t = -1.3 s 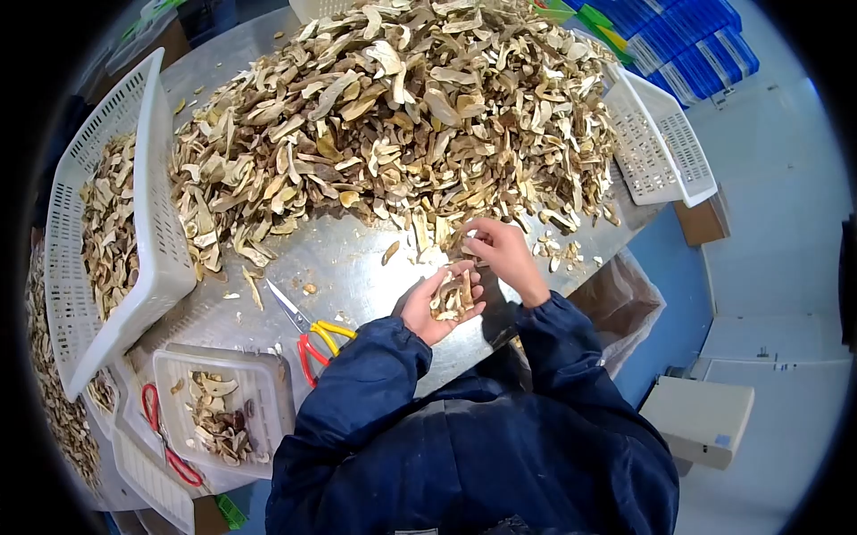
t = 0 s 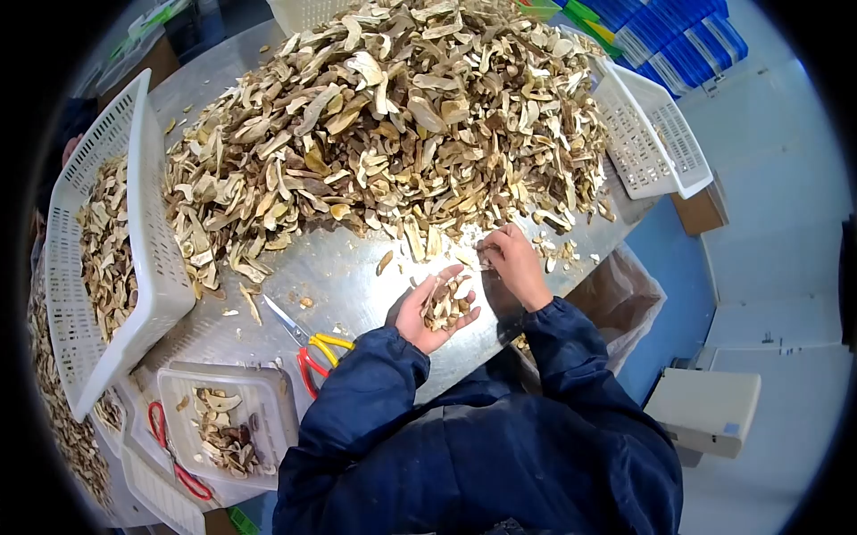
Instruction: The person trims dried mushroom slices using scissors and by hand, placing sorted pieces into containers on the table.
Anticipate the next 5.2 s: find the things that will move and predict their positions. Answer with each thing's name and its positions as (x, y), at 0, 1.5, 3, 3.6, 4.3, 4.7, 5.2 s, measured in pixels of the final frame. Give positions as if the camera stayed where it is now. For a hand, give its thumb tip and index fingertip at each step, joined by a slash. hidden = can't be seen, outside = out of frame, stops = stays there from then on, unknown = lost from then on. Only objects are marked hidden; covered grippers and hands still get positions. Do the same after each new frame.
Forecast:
scissors with red and yellow handles: (305, 341) (305, 341) (456, 376) (473, 354) (526, 302) stops
handful of dried mushroom pieces: (446, 302) (355, 344) hidden hidden hidden hidden hidden
small dried mushroom piece: hidden hidden (378, 381) (434, 338) hidden hidden hidden
left hand: (429, 275)/(457, 267) (312, 326)/(333, 295) (385, 390)/(403, 387) (439, 340)/(450, 343) (450, 261)/(443, 238) (466, 219)/(460, 201) (427, 287)/(418, 265)
right hand: (493, 251)/(488, 240) (511, 252)/(505, 251) (455, 418)/(448, 362) (477, 376)/(479, 354) (534, 303)/(513, 286) (530, 306)/(514, 289) (524, 305)/(512, 286)

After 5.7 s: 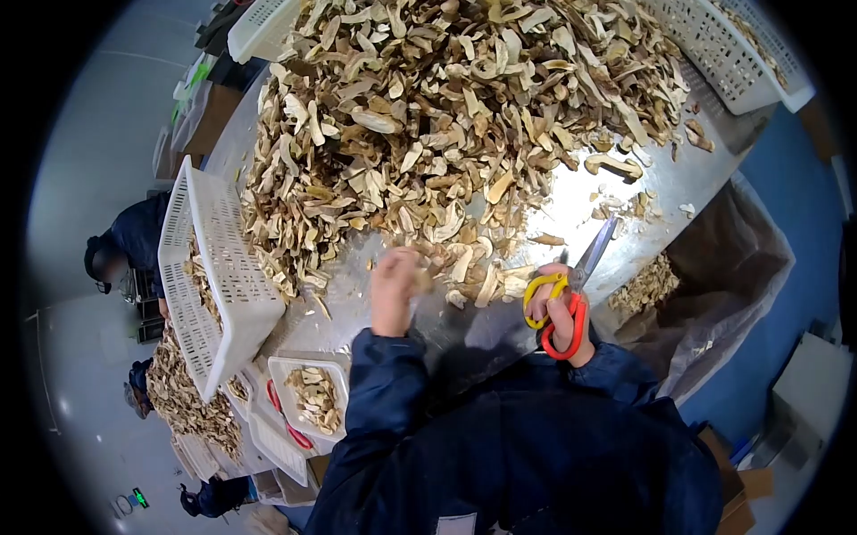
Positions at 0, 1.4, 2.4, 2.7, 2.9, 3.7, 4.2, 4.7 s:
scissors with red and yellow handles: (570, 286) (569, 287) (541, 316) (578, 285) (578, 287) (526, 345) (533, 350) (543, 312)
small bunch of dried mushroom slices: hidden hidden (436, 315) (434, 296) (439, 300) (462, 316) (459, 315) (427, 303)
left hand: (415, 263)/(417, 259) (465, 268)/(454, 257) (429, 293)/(430, 272) (456, 297)/(455, 283) (493, 305)/(486, 288) (479, 325)/(483, 324) (470, 327)/(482, 325) (446, 299)/(439, 297)
right hand: (549, 298)/(541, 270) (547, 299)/(541, 270) (518, 335)/(533, 310) (572, 291)/(553, 269) (569, 295)/(552, 272) (514, 373)/(527, 325) (519, 380)/(534, 325) (525, 332)/(529, 310)

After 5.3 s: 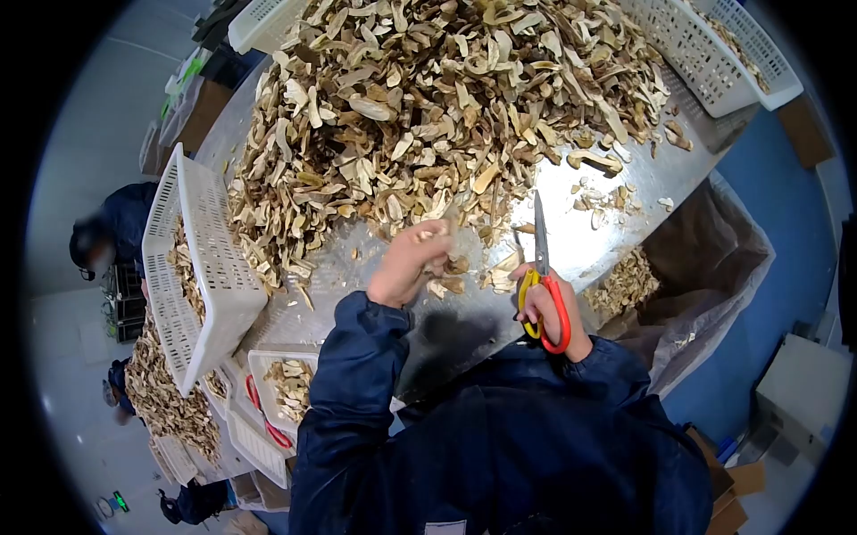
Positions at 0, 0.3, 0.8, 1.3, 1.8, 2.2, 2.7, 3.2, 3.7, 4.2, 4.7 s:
scissors with red and yellow handles: (542, 273) (523, 296) (495, 319) (503, 333) (501, 331) (500, 328) (537, 277) (546, 276) stops
small bunch of dried mushroom slices: (428, 257) (414, 285) (412, 299) (384, 294) (402, 291) (406, 292) hidden hidden hidden hidden hidden
long pale mushroom slice with cap: hidden (421, 236) (426, 260) (434, 275) (439, 279) (445, 278) hidden hidden hidden hidden hidden
left hand: (448, 237)/(453, 231) (406, 242)/(414, 245) (429, 291)/(420, 244) (408, 283)/(407, 271) (422, 276)/(428, 274) (426, 278)/(432, 276) (262, 380)/(252, 377) (394, 265)/(387, 249) (373, 244)/(372, 237) (379, 253)/(379, 249) (400, 247)/(402, 244)
right hand: (533, 282)/(518, 277) (502, 323)/(512, 290) (478, 345)/(484, 314) (506, 356)/(485, 337) (484, 362)/(494, 313) (484, 351)/(494, 316) (522, 288)/(516, 261) (539, 282)/(522, 259) stops

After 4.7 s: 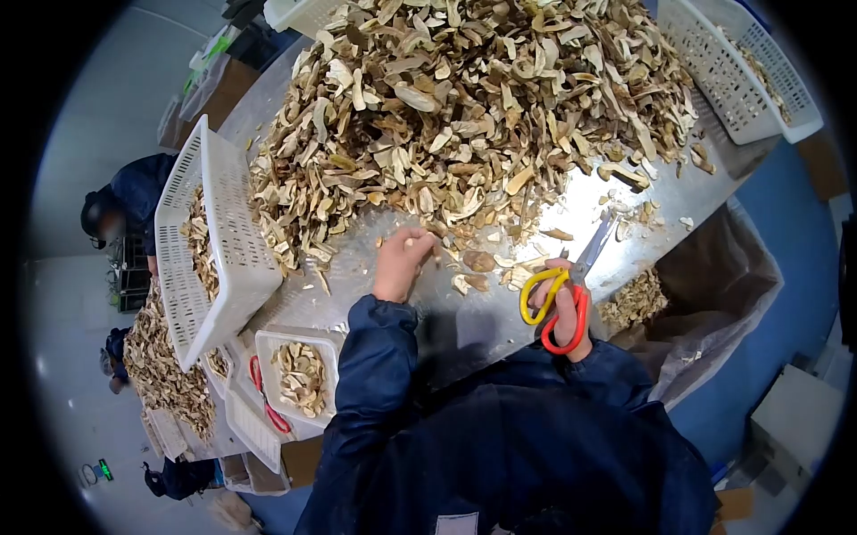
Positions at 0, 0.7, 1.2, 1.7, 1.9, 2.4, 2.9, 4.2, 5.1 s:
scissors with red and yellow handles: (572, 278) (525, 323) (517, 338) (526, 331) (522, 329) (565, 302) (560, 302) (567, 306) (534, 340)
small pale mushroom slices: hidden (422, 267) (440, 294) (472, 283) (456, 280) (457, 272) (458, 264) hidden hidden
brown oval mushroom slice: (478, 261) (478, 261) (478, 261) (478, 261) (478, 261) (478, 261) (478, 261) (457, 268) (469, 309)
left hand: (429, 240)/(430, 237) (427, 272)/(436, 254) (456, 298)/(460, 300) (484, 291)/(483, 301) (460, 295)/(466, 299) (433, 275)/(436, 293) (464, 275)/(469, 277) (451, 267)/(470, 264) (472, 323)/(478, 315)
right hand: (560, 286)/(549, 263) (505, 353)/(519, 312) (501, 368)/(511, 317) (509, 351)/(522, 328) (525, 332)/(513, 346) (571, 298)/(543, 313) (562, 305)/(540, 310) (558, 314)/(557, 328) (521, 369)/(536, 326)

